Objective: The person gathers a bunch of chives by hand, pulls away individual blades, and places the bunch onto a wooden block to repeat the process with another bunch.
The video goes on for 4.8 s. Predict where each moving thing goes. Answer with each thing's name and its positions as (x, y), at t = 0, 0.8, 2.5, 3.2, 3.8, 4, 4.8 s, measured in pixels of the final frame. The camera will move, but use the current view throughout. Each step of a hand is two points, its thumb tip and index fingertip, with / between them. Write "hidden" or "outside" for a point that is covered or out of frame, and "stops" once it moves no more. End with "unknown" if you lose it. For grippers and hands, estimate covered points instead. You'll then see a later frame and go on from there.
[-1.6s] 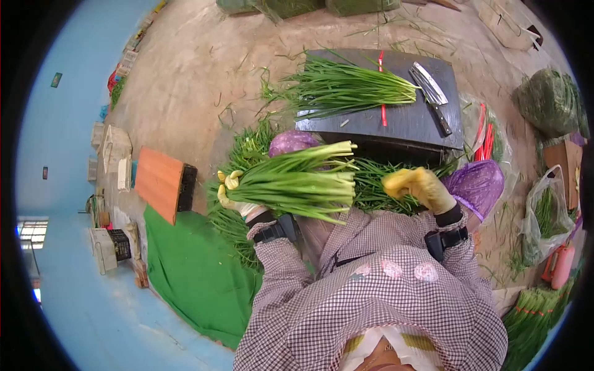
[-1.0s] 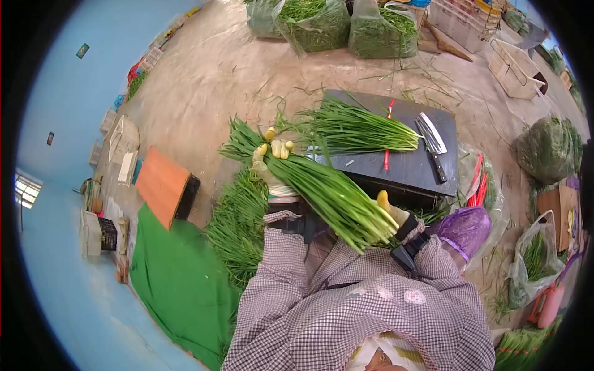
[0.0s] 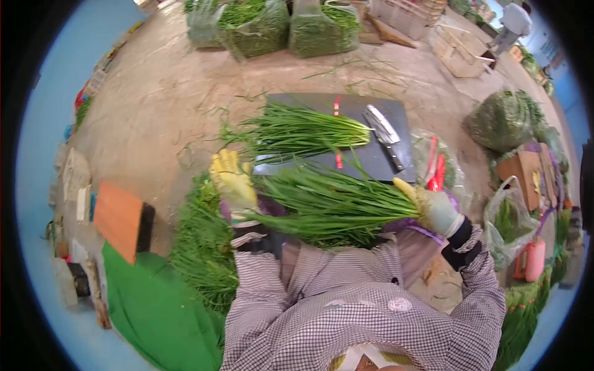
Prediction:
bunch of green chives: (339, 201) (428, 140) (316, 155) stops
left hand: (210, 169)/(218, 153) (316, 180)/(337, 192) (344, 201)/(355, 198) (335, 198)/(346, 192) (330, 197)/(348, 189) stops
right hand: (412, 206)/(399, 179) (469, 181)/(477, 151) (399, 178)/(407, 173) (353, 178)/(355, 170) (386, 164)/(382, 166) (379, 190)/(382, 190) (384, 206)/(390, 202)

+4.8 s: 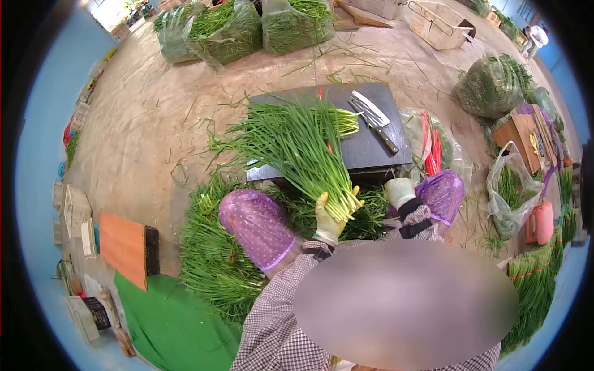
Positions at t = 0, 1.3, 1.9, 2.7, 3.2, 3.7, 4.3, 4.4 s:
left hand: (325, 192)/(343, 181) (320, 193)/(335, 184) (326, 192)/(335, 185) (327, 192)/(337, 184) (333, 193)/(340, 187) (327, 197)/(334, 189) (332, 199)/(340, 192) (332, 201)/(340, 194)
right hand: (384, 192)/(389, 187) (342, 199)/(347, 197) (346, 186)/(348, 186) (335, 143)/(337, 144) (335, 148)/(330, 147) (347, 194)/(350, 194) (329, 189)/(340, 187) (330, 188)/(340, 186)

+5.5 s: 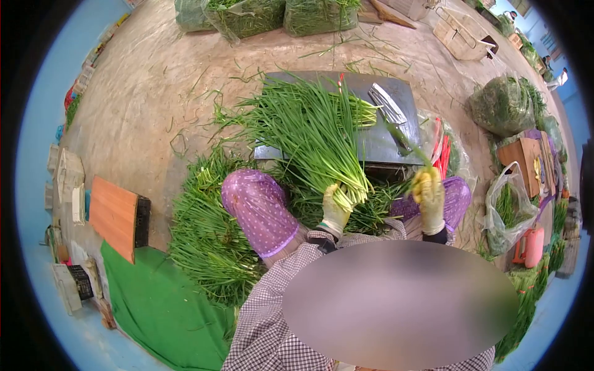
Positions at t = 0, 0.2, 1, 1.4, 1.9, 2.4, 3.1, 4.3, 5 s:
single chive blade: (408, 146) (426, 166) hidden hidden hidden hidden hidden hidden hidden
right hand: (423, 174)/(419, 173) (416, 191)/(425, 188) (342, 171)/(346, 169) (331, 170)/(343, 164) (343, 161)/(347, 160) (337, 184)/(343, 179) (345, 197)/(346, 195) (354, 195)/(361, 194) (397, 174)/(400, 170)

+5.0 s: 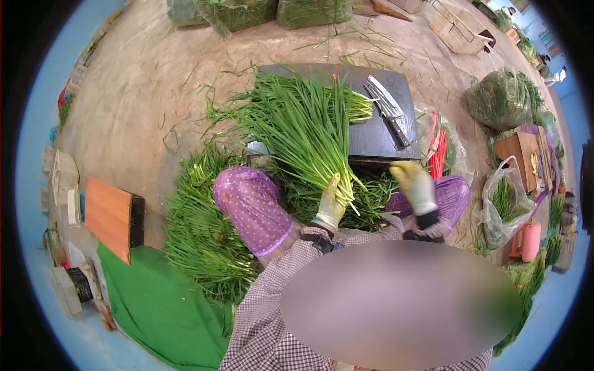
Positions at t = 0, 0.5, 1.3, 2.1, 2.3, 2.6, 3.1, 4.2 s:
bunch of green chives: (308, 139) (309, 140) (306, 136) (396, 94) (424, 74) (452, 75) (321, 76) (296, 137)
left hand: (335, 178)/(339, 174) (338, 177)/(342, 174) (335, 175)/(347, 167) (376, 183)/(380, 181) (403, 156)/(394, 123) (407, 132)/(391, 85) (370, 119)/(365, 106) (305, 145)/(316, 122)
right hand: (394, 169)/(396, 165) (353, 170)/(353, 173) (428, 166)/(432, 164) (387, 128)/(363, 121) (403, 109)/(388, 97) (398, 106)/(399, 85) (372, 116)/(362, 60) (381, 153)/(378, 142)

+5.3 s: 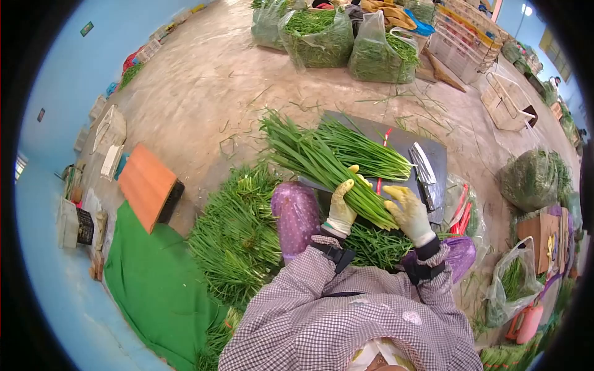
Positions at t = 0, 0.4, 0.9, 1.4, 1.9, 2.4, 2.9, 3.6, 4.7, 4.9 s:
bunch of green chives: (329, 172) (326, 179) (321, 175) (325, 165) (351, 151) (354, 153) stops
left hand: (350, 182)/(356, 167) (336, 183)/(345, 166) (331, 175)/(338, 154) (349, 169)/(355, 155) (289, 139)/(290, 137) (386, 162)/(385, 143) (390, 156)/(388, 139) (389, 153)/(388, 142) (390, 157)/(380, 137) (389, 157)/(380, 136)
right hand: (389, 202)/(389, 192) (385, 203)/(384, 205) (377, 199)/(377, 196) (367, 207)/(373, 172) (399, 161)/(391, 144) (394, 158)/(399, 145) (391, 139)/(391, 142) (421, 172)/(415, 176) (395, 197)/(395, 195) (394, 148)/(391, 146)

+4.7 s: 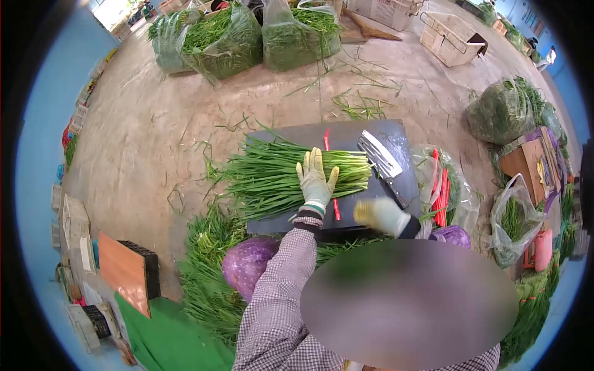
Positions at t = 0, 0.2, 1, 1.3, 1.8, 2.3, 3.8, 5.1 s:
left hand: (337, 169)/(317, 149) (336, 169)/(316, 148) (320, 168)/(308, 144) (316, 175)/(294, 146) (312, 178)/(288, 147) (317, 180)/(305, 153) (212, 313)/(211, 304) (257, 297)/(261, 293)
right hand: (356, 219)/(356, 213) (337, 160)/(333, 158) (360, 245)/(365, 239) (330, 163)/(332, 160) (326, 143)/(324, 146) (327, 161)/(323, 161) (286, 159)/(281, 147) (254, 295)/(255, 274)

